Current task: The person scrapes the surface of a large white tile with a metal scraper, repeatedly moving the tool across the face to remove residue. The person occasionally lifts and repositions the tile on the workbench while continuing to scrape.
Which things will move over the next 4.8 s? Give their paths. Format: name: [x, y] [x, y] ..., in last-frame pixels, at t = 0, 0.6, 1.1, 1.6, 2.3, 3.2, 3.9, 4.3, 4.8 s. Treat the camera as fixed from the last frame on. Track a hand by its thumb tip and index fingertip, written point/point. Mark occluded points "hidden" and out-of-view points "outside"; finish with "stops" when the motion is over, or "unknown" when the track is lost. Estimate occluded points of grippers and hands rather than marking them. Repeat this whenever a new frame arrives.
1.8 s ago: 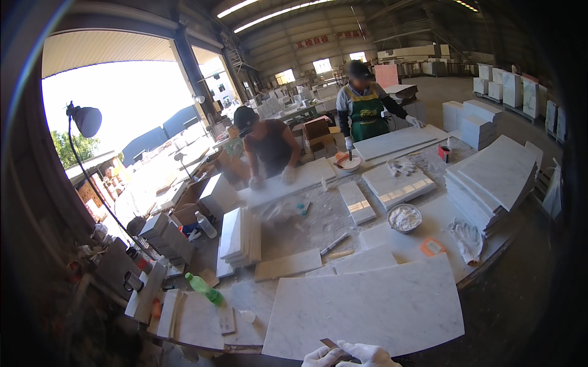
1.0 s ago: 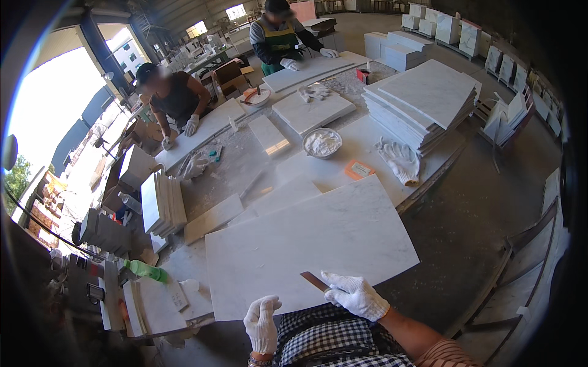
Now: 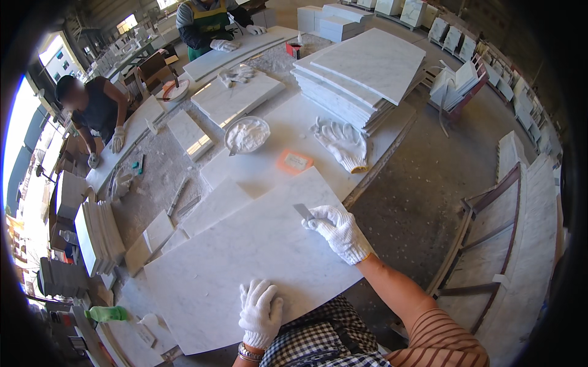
metal scraper blade: [303, 212] [313, 200] [328, 181] [317, 199] [290, 240] hidden hidden hidden hidden
left hand: [279, 301]/[276, 289] [279, 301]/[276, 289] [276, 302]/[274, 290] [275, 300]/[274, 289] [274, 301]/[273, 290] [250, 295]/[248, 280] [252, 284]/[252, 269] [252, 288]/[251, 274] [257, 300]/[259, 288]
right hand: [313, 223]/[310, 218] [316, 215]/[314, 211] [330, 200]/[325, 199] [319, 211]/[318, 205] [298, 249]/[295, 240] [262, 305]/[256, 301] [269, 315]/[264, 316] [271, 315]/[267, 317] [268, 302]/[260, 291]

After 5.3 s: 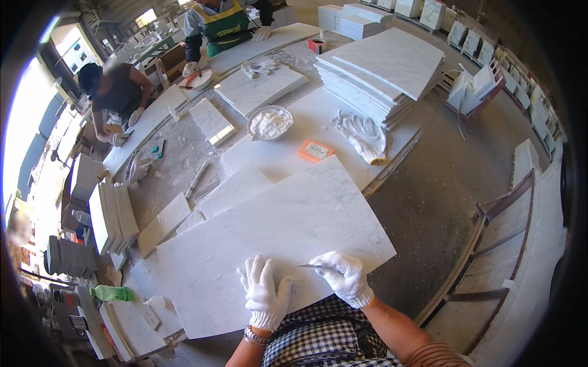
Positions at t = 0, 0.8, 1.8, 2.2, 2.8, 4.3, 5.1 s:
metal scraper blade: [310, 266] hidden hidden hidden hidden [362, 215] [355, 212]
left hand: [287, 281]/[271, 261] [282, 206]/[248, 192] [270, 213]/[247, 196] [322, 239]/[310, 208] [384, 295]/[378, 275] [260, 218]/[237, 200] [259, 221]/[238, 201]
right hand: [318, 269]/[317, 261] [347, 259]/[347, 257] [341, 259]/[341, 255] [338, 261]/[338, 256] [405, 245]/[407, 243] [369, 232]/[370, 213] [359, 228]/[356, 211]

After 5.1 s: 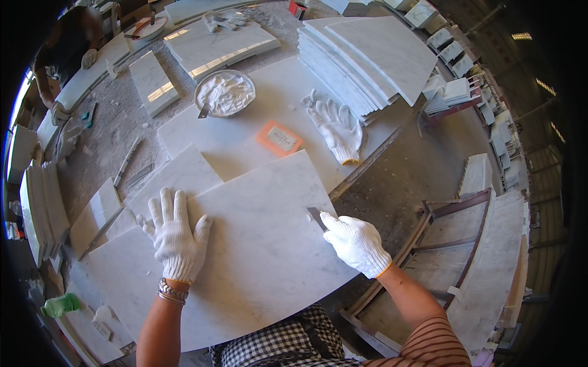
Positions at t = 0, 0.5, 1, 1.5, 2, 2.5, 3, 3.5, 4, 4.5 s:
metal scraper blade: [317, 217] [298, 214] [348, 223] [345, 231] [342, 234] [280, 219] [233, 191] [276, 187] [322, 225] [311, 249]
left hand: [202, 219]/[176, 193] [201, 218]/[175, 193] [307, 255]/[299, 218] [324, 264]/[318, 230] [311, 280]/[306, 254] [194, 207]/[169, 188] [197, 207]/[176, 187] [200, 206]/[178, 186] [287, 254]/[275, 223] [294, 283]/[286, 262]
right hand: [320, 235]/[319, 217] [311, 232]/[307, 220] [353, 243]/[354, 225] [349, 253]/[352, 231] [347, 253]/[354, 223] [292, 238]/[288, 214] [246, 206]/[238, 186] [285, 207]/[276, 184] [328, 245]/[325, 220] [322, 266]/[320, 237]

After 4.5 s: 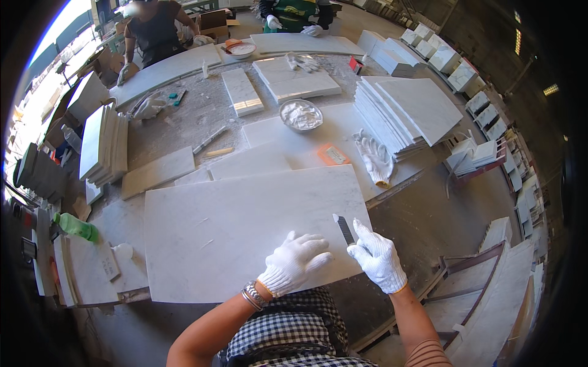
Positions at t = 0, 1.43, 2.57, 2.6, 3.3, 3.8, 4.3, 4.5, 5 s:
metal scraper blade: [345, 230] [338, 232] [297, 252] [293, 253] [217, 264] [319, 246] [250, 228] [232, 218] [219, 216]
left hand: [327, 257]/[322, 245] [213, 254]/[178, 231] [239, 268]/[227, 241] [253, 286]/[247, 259] [230, 271]/[232, 272] [199, 217]/[176, 207] [200, 233]/[181, 215] stops
right hand: [351, 249]/[355, 220] [341, 248]/[336, 234] [309, 266]/[305, 252] [304, 268]/[300, 253] [238, 291]/[237, 262] [318, 264]/[315, 255] [264, 240]/[260, 224] [245, 231]/[237, 213] [235, 228]/[225, 212]

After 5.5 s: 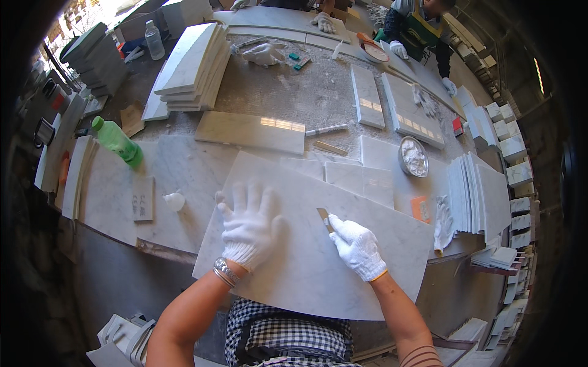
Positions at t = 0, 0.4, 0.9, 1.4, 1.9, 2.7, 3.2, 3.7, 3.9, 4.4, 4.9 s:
metal scraper blade: [325, 219] [361, 238] [323, 243] [296, 235] [312, 238] [352, 276] [356, 279] [346, 284] [342, 284] [412, 238] hidden
left hand: [279, 219]/[265, 190] [336, 322]/[348, 297] [264, 244]/[247, 212] [265, 245]/[249, 212] [264, 243]/[246, 210] [331, 308]/[329, 299] [300, 278]/[296, 245] [303, 280]/[301, 248] [283, 307]/[286, 284] [156, 202]/[140, 190] [160, 186]/[148, 174]
right hand: [332, 238]/[331, 219] [362, 256]/[365, 237] [328, 258]/[329, 239] [311, 256]/[307, 236] [322, 257]/[322, 238] [352, 296]/[364, 268] [355, 298]/[367, 272] [346, 302]/[358, 277] [338, 305]/[342, 279] [402, 255]/[405, 250] [322, 322]/[325, 317]

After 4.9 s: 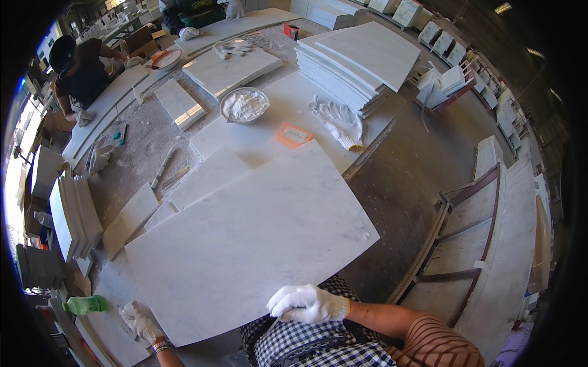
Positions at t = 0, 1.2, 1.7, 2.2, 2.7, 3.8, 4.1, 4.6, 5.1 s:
metal scraper blade: hidden [277, 132] [265, 121] [279, 141] [271, 184] [260, 190] [260, 191] [273, 182] [274, 182]
small white squeeze bottle: [129, 310] [183, 218] [187, 214] [191, 220] [211, 229] [227, 208] [229, 204] [236, 195] [238, 190]
left hand: [131, 304]/[121, 304] [197, 235]/[189, 230] [203, 243]/[193, 236] [208, 243]/[197, 236] [228, 248]/[215, 236] [239, 228]/[229, 224] [241, 224]/[231, 224] [244, 214]/[233, 219] [245, 209]/[232, 218]
right hand: [288, 310]/[282, 306] [292, 139]/[286, 129] [278, 124]/[273, 119] [296, 145]/[289, 139] [289, 187]/[280, 178] [281, 207]/[272, 191] [282, 208]/[272, 192] [291, 203]/[285, 185] [291, 203]/[287, 184]

